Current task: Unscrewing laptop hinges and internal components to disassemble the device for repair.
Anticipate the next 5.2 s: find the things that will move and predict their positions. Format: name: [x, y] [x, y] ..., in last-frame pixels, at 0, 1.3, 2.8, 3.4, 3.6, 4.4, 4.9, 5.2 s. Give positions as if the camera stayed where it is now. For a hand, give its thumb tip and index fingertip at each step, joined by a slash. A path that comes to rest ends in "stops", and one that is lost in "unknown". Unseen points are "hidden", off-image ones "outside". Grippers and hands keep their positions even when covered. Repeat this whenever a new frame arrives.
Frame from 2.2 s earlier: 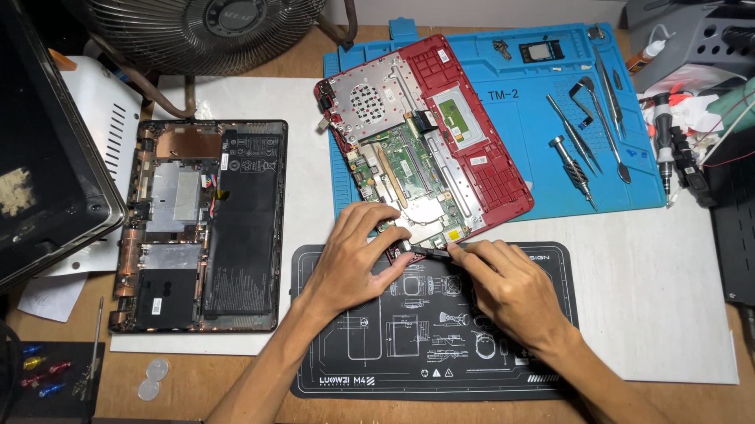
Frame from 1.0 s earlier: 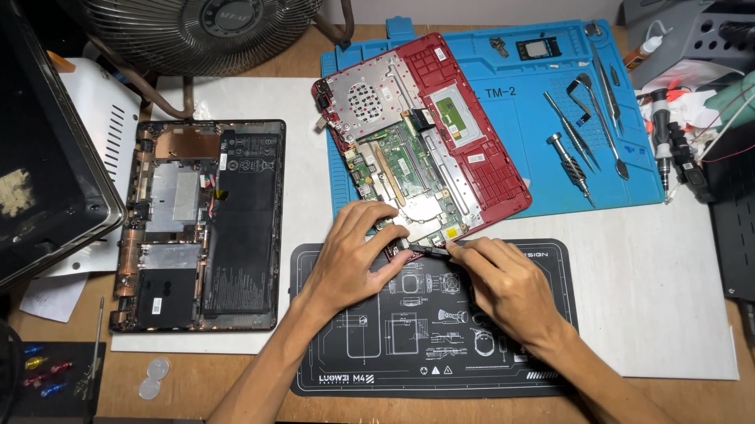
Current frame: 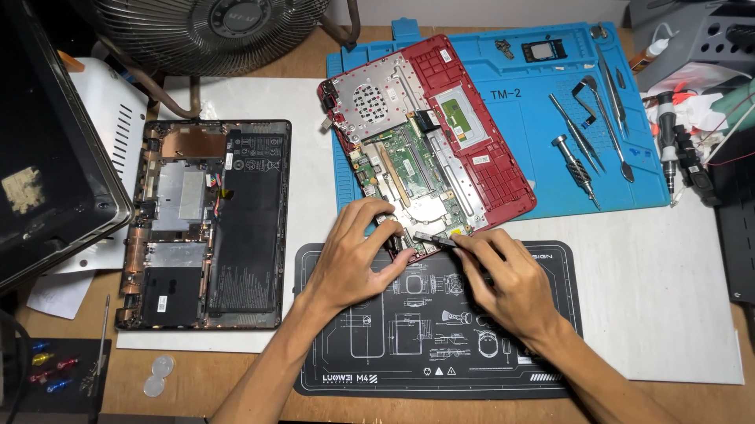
small black cleaning brush: [445, 241] [445, 242] [518, 206] [608, 155] [598, 156] [586, 179] [599, 201] [599, 201]
left hand: [408, 249]/[400, 234] [386, 227]/[379, 235] [381, 237]/[369, 242] [381, 237]/[373, 237] [381, 238]/[371, 240] [381, 238]/[370, 243] [380, 238]/[388, 230] [376, 233]/[386, 230]
right hand: [463, 252]/[453, 242] [459, 252]/[451, 241] [522, 211]/[516, 200] [625, 179]/[620, 157] [619, 182]/[616, 153] [590, 183]/[580, 157] [419, 271]/[418, 237] [392, 276]/[394, 224]

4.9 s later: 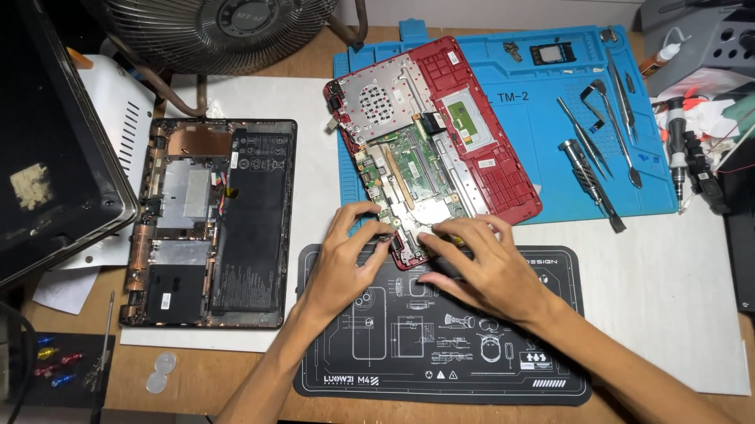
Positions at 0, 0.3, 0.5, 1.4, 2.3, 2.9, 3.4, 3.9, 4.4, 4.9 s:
red laptop top case with motherboard: [432, 151] [430, 153] [430, 152] [433, 149] [437, 152] [436, 154] [417, 156] [416, 156] [426, 132] [429, 185]
left hand: [384, 241]/[392, 233] [380, 236]/[390, 233] [381, 236]/[389, 234] [364, 224]/[365, 227] unknown
right hand: [422, 274]/[422, 240] [395, 279]/[398, 227] [398, 277]/[401, 226] [422, 236]/[417, 221] [474, 195]/[459, 182] [479, 185]/[464, 173] [494, 164]/[501, 148] [493, 165]/[505, 159] [514, 162]/[532, 153] [475, 207]/[457, 191]

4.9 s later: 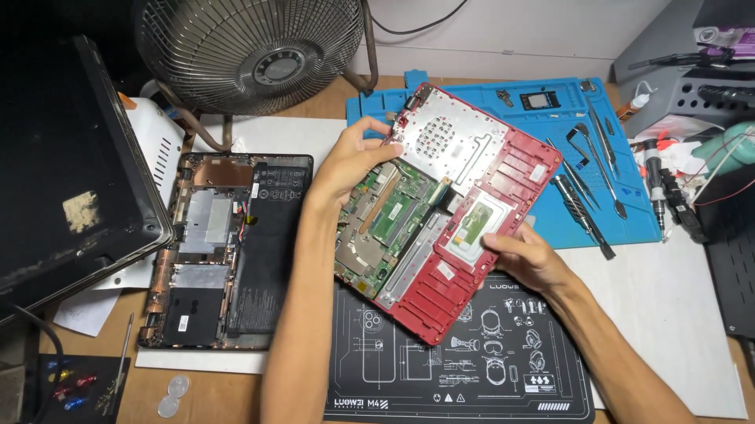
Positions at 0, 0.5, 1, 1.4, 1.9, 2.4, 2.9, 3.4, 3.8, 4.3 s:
red laptop top case with motherboard: [442, 212] [450, 192] [446, 210] [439, 230] [451, 245] [457, 245] stops
black and silver precision screwdriver: [574, 206] [574, 206] [574, 206] [574, 206] [574, 206] [574, 206] [574, 206] [570, 187] [574, 140] [563, 144]
left hand: [398, 147]/[390, 132] [402, 149]/[385, 133] [403, 157]/[397, 142] [419, 170]/[423, 157] [446, 188]/[431, 179] [455, 202]/[435, 175] [480, 206]/[468, 186] [509, 159]/[506, 161] [518, 155]/[527, 151] [522, 150]/[535, 142]
right hand: [483, 232]/[466, 218] [502, 231]/[484, 212] [598, 179]/[519, 168] [527, 196]/[511, 197] [533, 188]/[546, 217] [614, 169]/[607, 168] [638, 179]/[635, 188] [561, 209]/[572, 201] [552, 163]/[548, 143] [545, 164]/[538, 144]

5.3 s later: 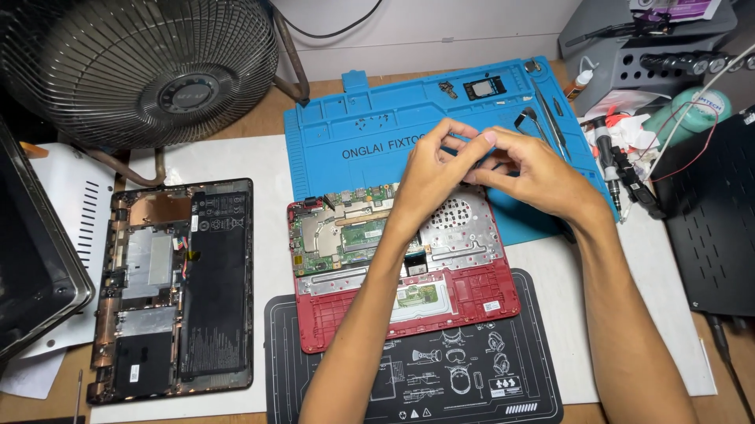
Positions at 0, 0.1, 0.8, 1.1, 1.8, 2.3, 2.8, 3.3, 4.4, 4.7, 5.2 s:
right hand: [466, 176]/[461, 163] [469, 168]/[467, 157] [481, 171]/[480, 147] [472, 173]/[471, 162] [476, 172]/[475, 149] [476, 167]/[457, 157] [478, 174]/[478, 155] [482, 170]/[471, 152] [479, 172]/[473, 145] [472, 173]/[465, 151] [474, 172]/[468, 162]

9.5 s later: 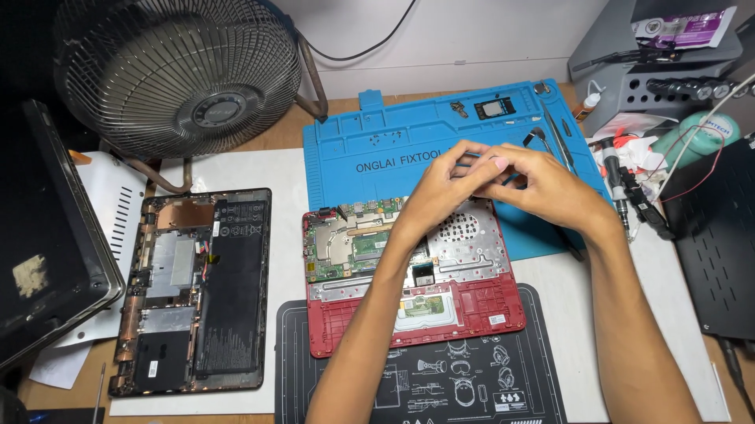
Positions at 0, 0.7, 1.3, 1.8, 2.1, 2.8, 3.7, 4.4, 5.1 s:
black and silver precision screwdriver: [488, 180] [488, 182] [486, 180] [485, 179] [482, 177] [485, 179] [507, 144] [495, 143] [536, 148]
left hand: [507, 166]/[500, 152] [506, 167]/[499, 152] [504, 167]/[497, 152] [497, 160]/[497, 158] [501, 160]/[494, 147] [503, 163]/[497, 152] [486, 180]/[478, 159] [442, 151]/[438, 156] [458, 159]/[452, 164]
right hand: [476, 191]/[473, 179] [472, 190]/[475, 181] [475, 190]/[473, 181] [479, 182]/[476, 184] [472, 188]/[469, 173] [473, 188]/[470, 176] [495, 159]/[490, 149] [493, 153]/[499, 136] [528, 148]/[515, 154]

